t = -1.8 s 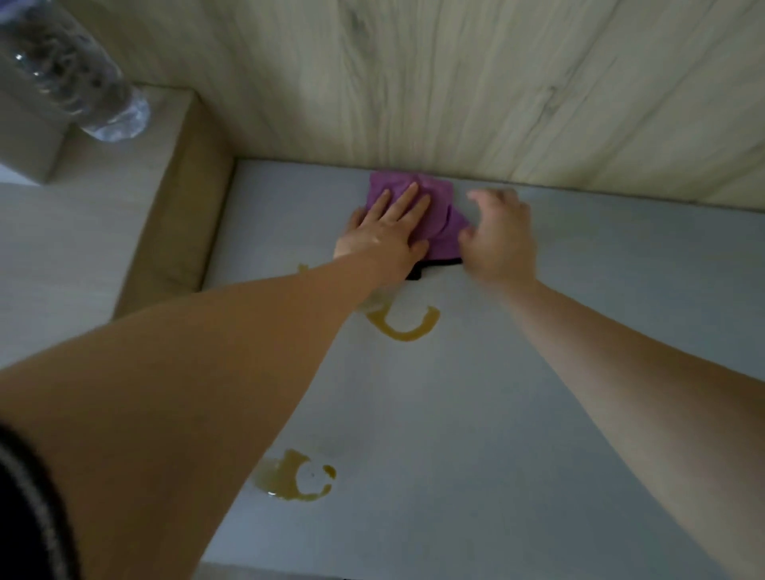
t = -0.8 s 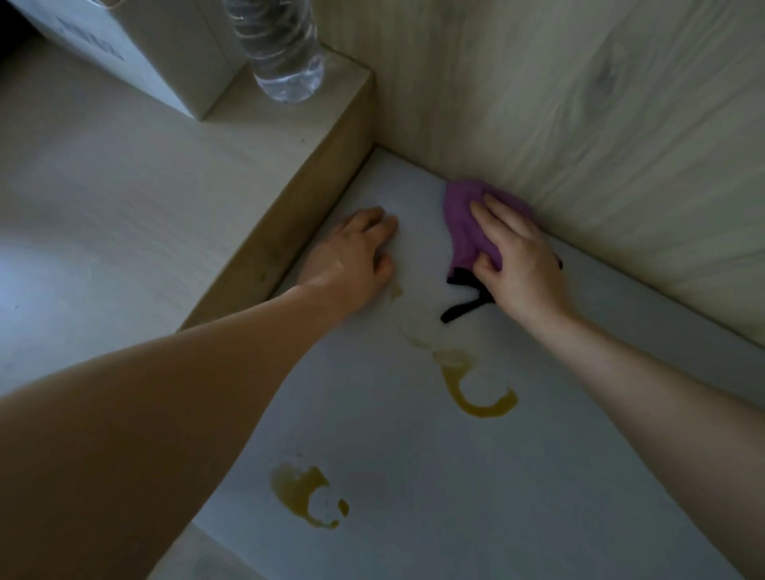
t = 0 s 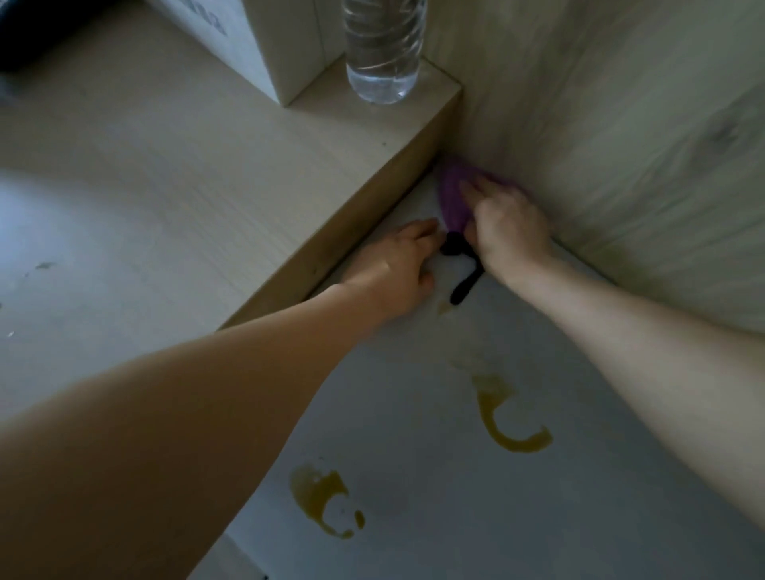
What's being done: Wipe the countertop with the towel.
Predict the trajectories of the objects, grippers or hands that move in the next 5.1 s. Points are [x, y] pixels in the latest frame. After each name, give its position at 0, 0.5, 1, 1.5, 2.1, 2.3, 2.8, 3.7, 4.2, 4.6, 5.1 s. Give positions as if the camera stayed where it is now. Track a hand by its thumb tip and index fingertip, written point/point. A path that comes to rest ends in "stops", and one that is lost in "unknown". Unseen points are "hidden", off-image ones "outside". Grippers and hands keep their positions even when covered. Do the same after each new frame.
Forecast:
purple towel with black trim: [471, 201] [416, 236] [426, 252] [487, 273] [543, 348] [606, 349] [601, 382] [633, 431] [597, 411] [608, 423] [525, 437]
left hand: [431, 266]/[449, 218] [359, 300]/[372, 264] [365, 287]/[374, 250] [358, 301]/[369, 268] [398, 333]/[431, 293] [401, 330]/[432, 292] [403, 330]/[429, 290] [424, 358]/[469, 318] [424, 361]/[469, 320] [426, 360]/[469, 320] [383, 371]/[386, 303]
right hand: [472, 208]/[464, 173] [383, 247]/[363, 237] [407, 272]/[378, 230] [447, 283]/[450, 234] [508, 354]/[515, 303] [569, 349]/[583, 302] [570, 377]/[584, 334] [583, 419]/[614, 385] [543, 391]/[581, 357] [549, 402]/[590, 366] [461, 420]/[511, 374]

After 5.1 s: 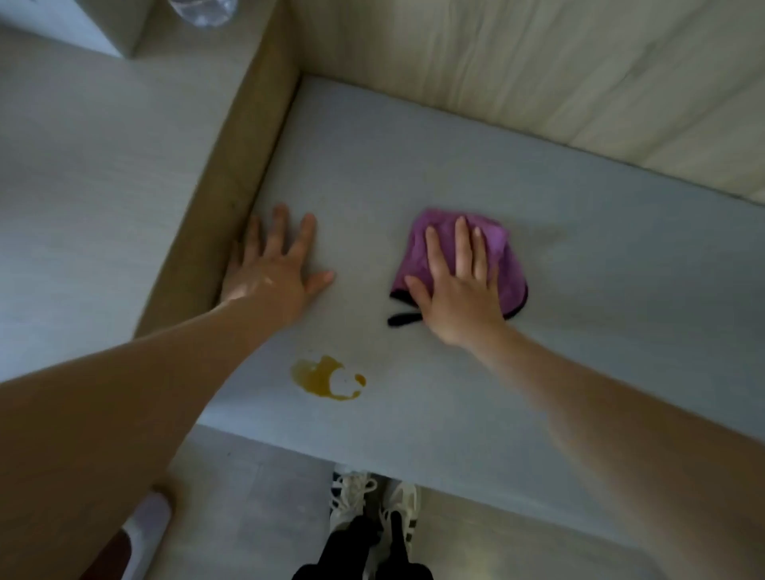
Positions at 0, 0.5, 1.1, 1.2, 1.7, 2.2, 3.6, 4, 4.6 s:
purple towel with black trim: [460, 265] [401, 222] [377, 149] [379, 152] [378, 151] [309, 199] [440, 337] [474, 379] [488, 411]
left hand: [331, 267]/[309, 212] [330, 266]/[307, 212] [332, 267]/[309, 212] [332, 269]/[309, 213] [331, 266]/[306, 211] [240, 302]/[235, 261] [332, 339]/[351, 291] [382, 350]/[408, 307] [375, 359]/[408, 309]
right hand: [408, 276]/[432, 224] [363, 248]/[356, 199] [343, 170]/[335, 129] [341, 169]/[336, 129] [340, 167]/[337, 126] [261, 220]/[259, 179] [396, 356]/[400, 304] [425, 393]/[436, 342] [436, 429]/[448, 366]

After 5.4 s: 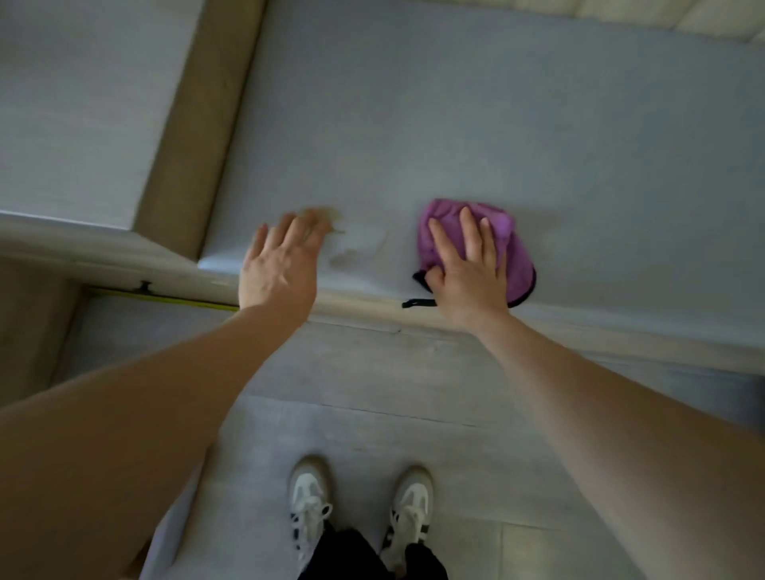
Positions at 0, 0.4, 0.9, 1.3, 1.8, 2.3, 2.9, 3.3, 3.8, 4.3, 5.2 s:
purple towel with black trim: [473, 251] [368, 221] [402, 199] [352, 215] [334, 219] [357, 220] [385, 213] [427, 209] [366, 180] [350, 139] [275, 106]
left hand: [304, 247]/[319, 208] [268, 250]/[255, 209] [269, 249]/[256, 209] [269, 247]/[256, 207] [270, 251]/[258, 209] [269, 249]/[259, 209] [274, 250]/[258, 209] [271, 250]/[258, 207] [270, 247]/[258, 205] [254, 216]/[254, 203] [253, 214]/[243, 178]
right hand: [429, 265]/[435, 217] [320, 233]/[326, 187] [365, 210]/[370, 167] [327, 234]/[314, 192] [316, 239]/[297, 199] [398, 193]/[412, 160] [340, 231]/[344, 185] [388, 224]/[409, 172] [326, 195]/[332, 148] [317, 157]/[318, 113] [249, 134]/[239, 110]

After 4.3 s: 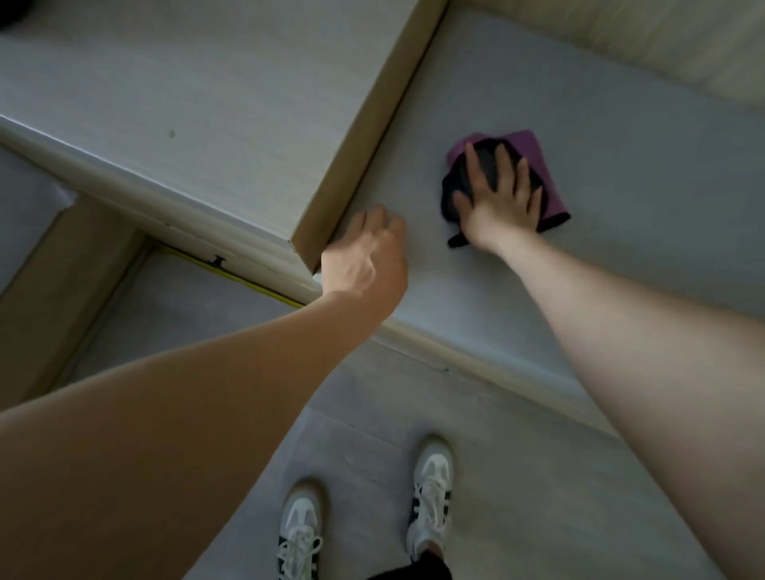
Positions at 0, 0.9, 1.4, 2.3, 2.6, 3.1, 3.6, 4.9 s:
purple towel with black trim: [502, 184] [431, 129] [388, 219] [366, 279] [385, 282] [568, 365] [752, 446] outside
left hand: [390, 243]/[391, 227] [387, 239]/[384, 197] [327, 324]/[349, 284] [281, 349]/[291, 329] [300, 333]/[315, 306] [476, 352]/[519, 308] [685, 427]/[710, 393] outside
right hand: [460, 193]/[474, 148] [396, 151]/[389, 123] [345, 242]/[340, 219] [317, 305]/[324, 292] [367, 297]/[355, 266] [535, 361]/[530, 335] [721, 452]/[715, 415] outside

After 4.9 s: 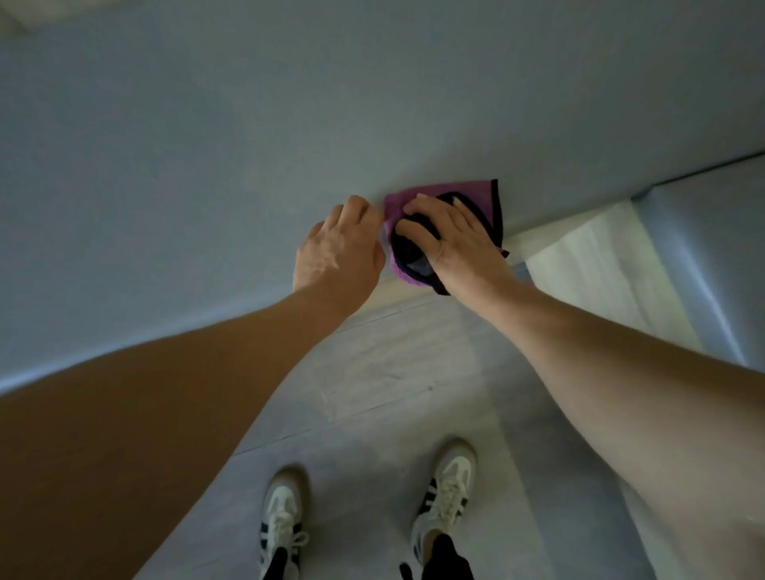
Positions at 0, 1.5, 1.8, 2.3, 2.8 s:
purple towel with black trim: [442, 230] [331, 295] outside outside outside
left hand: [374, 235]/[378, 210] [184, 300]/[192, 261] outside outside outside
right hand: [426, 245]/[403, 223] [344, 271]/[319, 239] outside outside outside

